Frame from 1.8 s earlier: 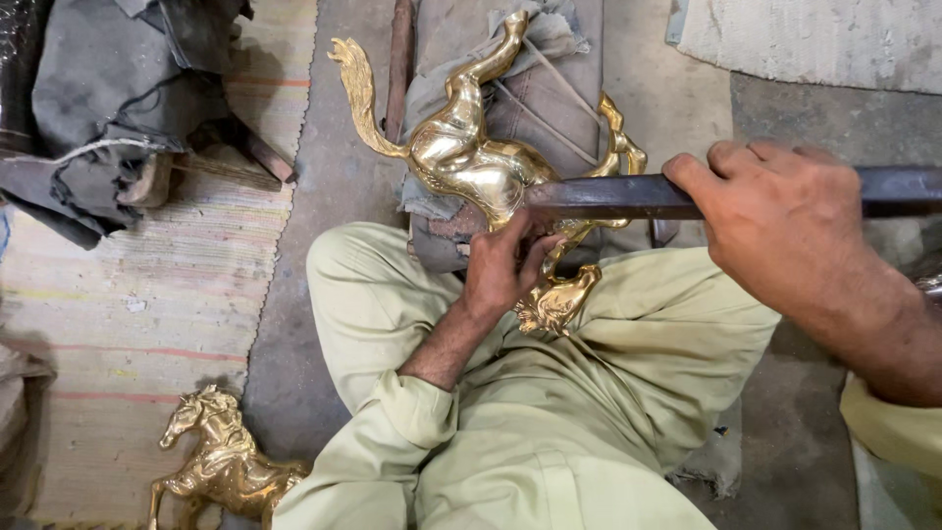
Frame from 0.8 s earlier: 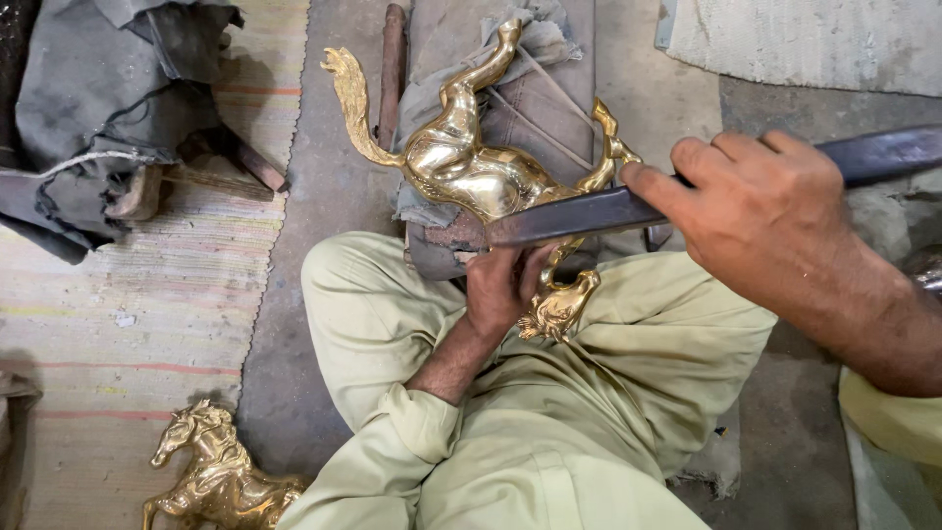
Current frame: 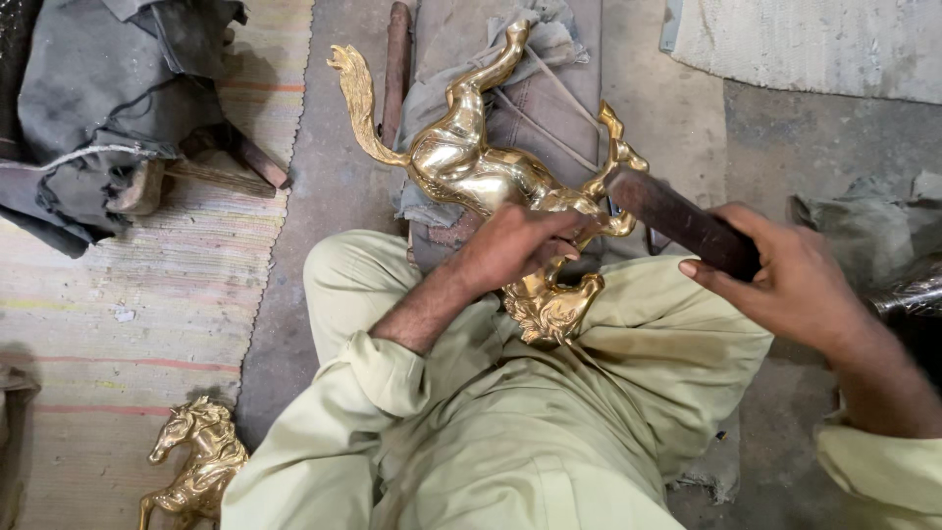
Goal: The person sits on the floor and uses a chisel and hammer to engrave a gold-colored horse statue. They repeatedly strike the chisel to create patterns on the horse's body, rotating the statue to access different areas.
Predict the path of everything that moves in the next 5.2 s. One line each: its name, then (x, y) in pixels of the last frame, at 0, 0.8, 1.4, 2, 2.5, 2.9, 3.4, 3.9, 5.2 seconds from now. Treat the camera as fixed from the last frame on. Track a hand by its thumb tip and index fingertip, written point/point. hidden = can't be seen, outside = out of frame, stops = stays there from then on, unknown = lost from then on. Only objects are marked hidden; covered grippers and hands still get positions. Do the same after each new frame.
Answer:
dark wooden hammer stick: (721, 244) (748, 221) (734, 187) (741, 176) (773, 215) (747, 184) (677, 157) (719, 181) (697, 209)
small metal chisel: (577, 240) (561, 238) (512, 246) (508, 245) (558, 230) (530, 240) (511, 237) (540, 229) (518, 228)
left hand: (567, 254)/(584, 221) (546, 250)/(563, 217) (528, 244)/(525, 230) (534, 235)/(522, 221) (551, 245)/(561, 222) (539, 241)/(535, 229) (534, 240)/(516, 233) (543, 243)/(546, 222) (539, 241)/(528, 218)
right hand: (685, 267)/(701, 229) (729, 238)/(719, 189) (693, 180)/(654, 165) (701, 182)/(666, 153) (731, 216)/(733, 183) (700, 177)/(663, 153) (661, 159)/(641, 124) (720, 197)/(701, 150) (664, 247)/(685, 224)

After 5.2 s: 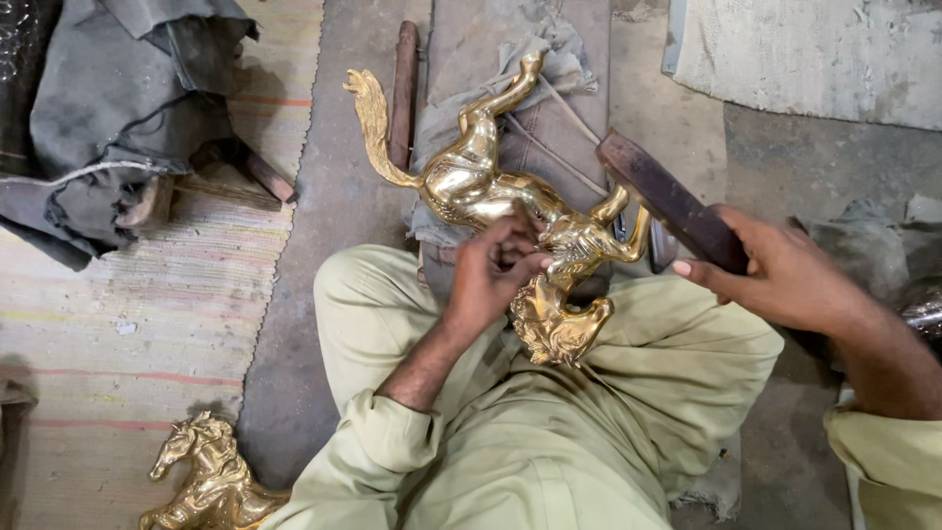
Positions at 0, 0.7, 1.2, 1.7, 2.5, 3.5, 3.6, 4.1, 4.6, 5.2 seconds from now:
dark wooden hammer stick: (704, 231) (738, 221) (742, 251) (737, 248) (718, 215) (726, 260) (705, 232) (670, 180) (702, 196) (720, 247)
small metal chisel: (527, 244) (550, 263) (583, 278) (561, 268) (553, 260) (551, 263) (551, 260) (535, 262) (546, 264) (587, 280)
left hand: (548, 258)/(537, 235) (555, 276)/(548, 260) (559, 304)/(587, 270) (556, 288)/(557, 259) (560, 283)/(547, 263) (559, 282)/(549, 260) (557, 286)/(548, 266) (554, 285)/(541, 273) (557, 286)/(547, 271) (572, 308)/(584, 281)
right hand: (671, 268)/(691, 245) (707, 230)/(668, 192) (743, 283)/(731, 231) (730, 268)/(724, 220) (707, 219)/(672, 194) (716, 277)/(694, 237) (705, 254)/(692, 213) (663, 198)/(635, 173) (693, 213)/(669, 174) (720, 273)/(713, 230)

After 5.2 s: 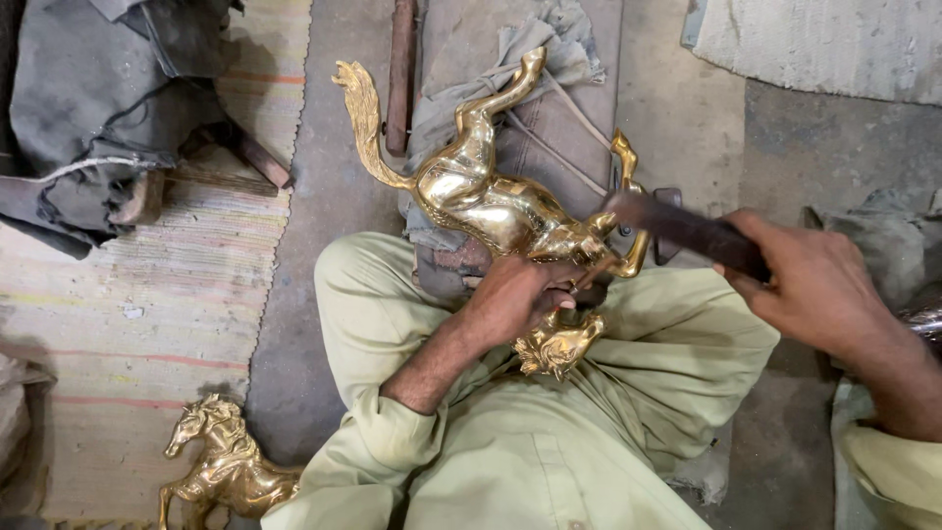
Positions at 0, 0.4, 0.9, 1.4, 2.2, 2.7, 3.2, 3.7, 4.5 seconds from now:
dark wooden hammer stick: (733, 247) (730, 230) (691, 195) (722, 228) (687, 192) (715, 193) (707, 201) (699, 241) (736, 264)
small metal chisel: (587, 277) (558, 260) (536, 263) (572, 269) (527, 266) (554, 266) (543, 266) (499, 247) (575, 266)
left hand: (569, 305)/(583, 277) (555, 289)/(550, 272) (552, 289)/(537, 272) (563, 298)/(565, 276) (544, 290)/(531, 273) (556, 292)/(552, 274) (542, 292)/(546, 270) (520, 270)/(512, 250) (569, 289)/(575, 261)
right hand: (730, 275)/(727, 228) (711, 244)/(691, 196) (674, 215)/(630, 177) (732, 258)/(718, 210) (663, 207)/(622, 174) (699, 211)/(657, 178) (716, 227)/(700, 180) (692, 275)/(693, 235) (732, 289)/(726, 231)

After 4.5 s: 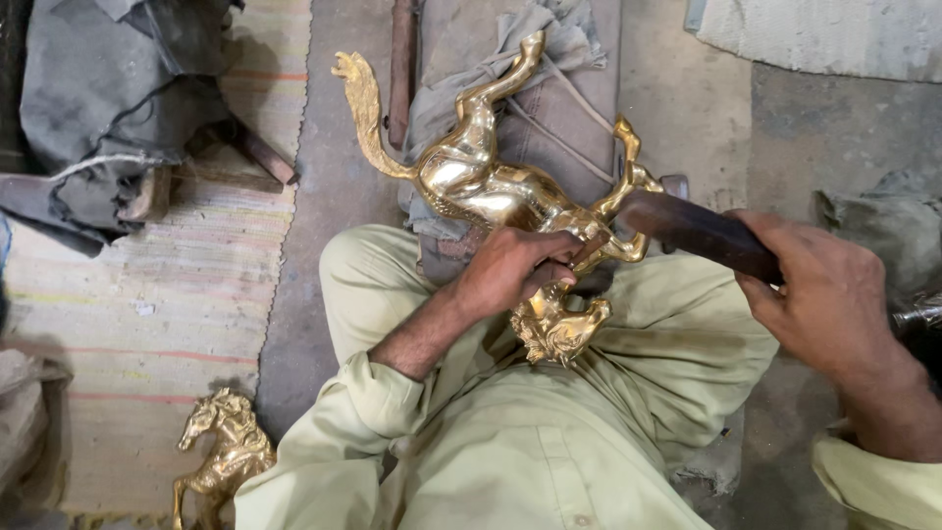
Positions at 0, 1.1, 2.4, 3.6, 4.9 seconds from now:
dark wooden hammer stick: (743, 247) (652, 186) (728, 332) (754, 276) (751, 294)
small metal chisel: (578, 255) (504, 270) (614, 272) (602, 260) (616, 269)
left hand: (572, 278)/(578, 249) (542, 267)/(517, 266) (596, 296)/(617, 264) (590, 286)/(593, 261) (599, 292)/(611, 266)
right hand: (740, 273)/(733, 214) (626, 201)/(589, 164) (699, 348)/(705, 314) (736, 292)/(731, 237) (746, 316)/(754, 268)

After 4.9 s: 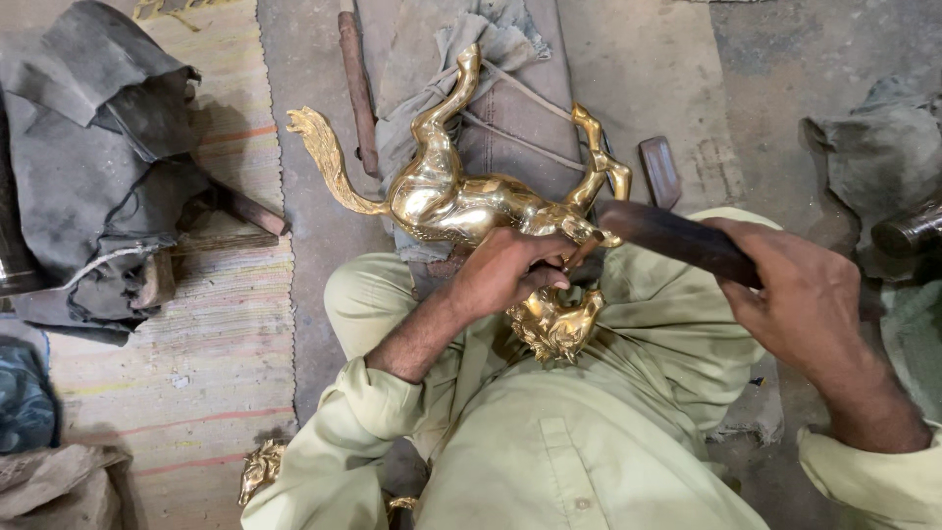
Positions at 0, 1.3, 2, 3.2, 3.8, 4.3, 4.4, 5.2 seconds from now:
dark wooden hammer stick: (721, 253) (709, 239) (659, 179) (736, 259) (736, 301) (733, 292) (732, 293) (589, 300)
small metal chisel: (577, 258) (552, 252) (525, 249) (573, 275) (430, 257) (384, 249) (365, 249) (327, 241)
left hand: (565, 284)/(572, 256) (547, 278)/(547, 252) (536, 278)/(521, 257) (555, 294)/(570, 266) (452, 278)/(442, 252) (410, 262)/(399, 249) (391, 261)/(380, 245) (345, 247)/(343, 236)
right hand: (721, 277)/(717, 226) (705, 257)/(679, 204) (658, 207)/(640, 167) (717, 276)/(738, 234) (704, 301)/(713, 291) (700, 289)/(711, 283) (699, 287)/(709, 281) (633, 314)/(633, 294)

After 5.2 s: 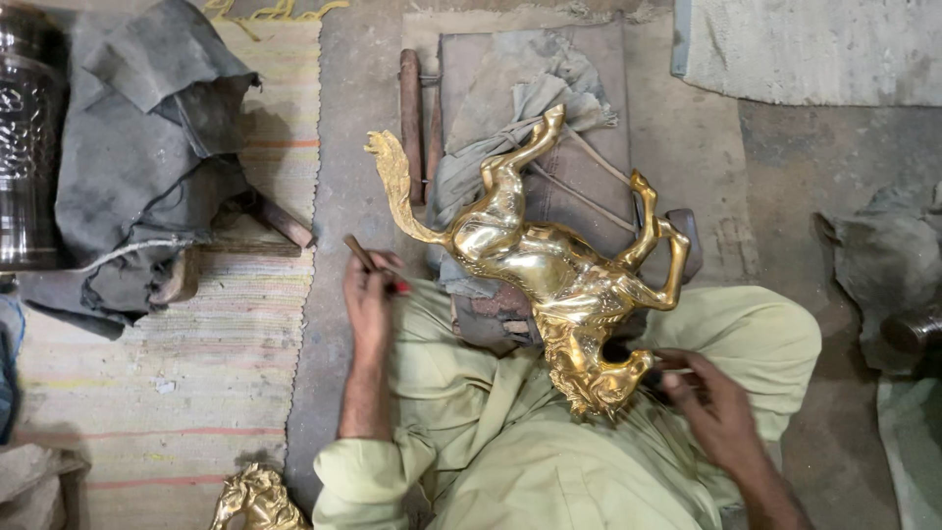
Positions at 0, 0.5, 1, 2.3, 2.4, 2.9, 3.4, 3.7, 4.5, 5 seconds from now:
gold horse statue: (542, 262) (550, 272) (560, 292) (540, 276) (542, 269) (571, 264) (657, 220) (654, 240) (532, 286) (529, 277)
small metal chisel: (368, 262) hidden hidden (465, 304) (474, 296) (360, 161) (517, 246) (477, 283) (380, 371) (364, 254)
tattered grey cloth rag: (503, 130) (503, 130) (503, 130) (503, 130) (503, 130) (503, 130) (506, 172) (513, 224) (505, 219) (505, 219)
left hand: (384, 270)/(385, 259) (379, 234)/(383, 235) (417, 430)/(404, 410) (459, 310)/(459, 292) (469, 305)/(471, 282) (365, 163)/(373, 142) (524, 255)/(518, 225) (565, 322)/(563, 286) (368, 356)/(385, 347) (363, 254)/(380, 248)
right hand: (665, 372)/(659, 352) (647, 344)/(631, 339) (661, 242)/(681, 251) (537, 383)/(504, 374) (519, 371)/(505, 364) (563, 345)/(551, 358) (644, 355)/(634, 343) (644, 379)/(631, 346) (551, 373)/(559, 376) (660, 277)/(630, 296)

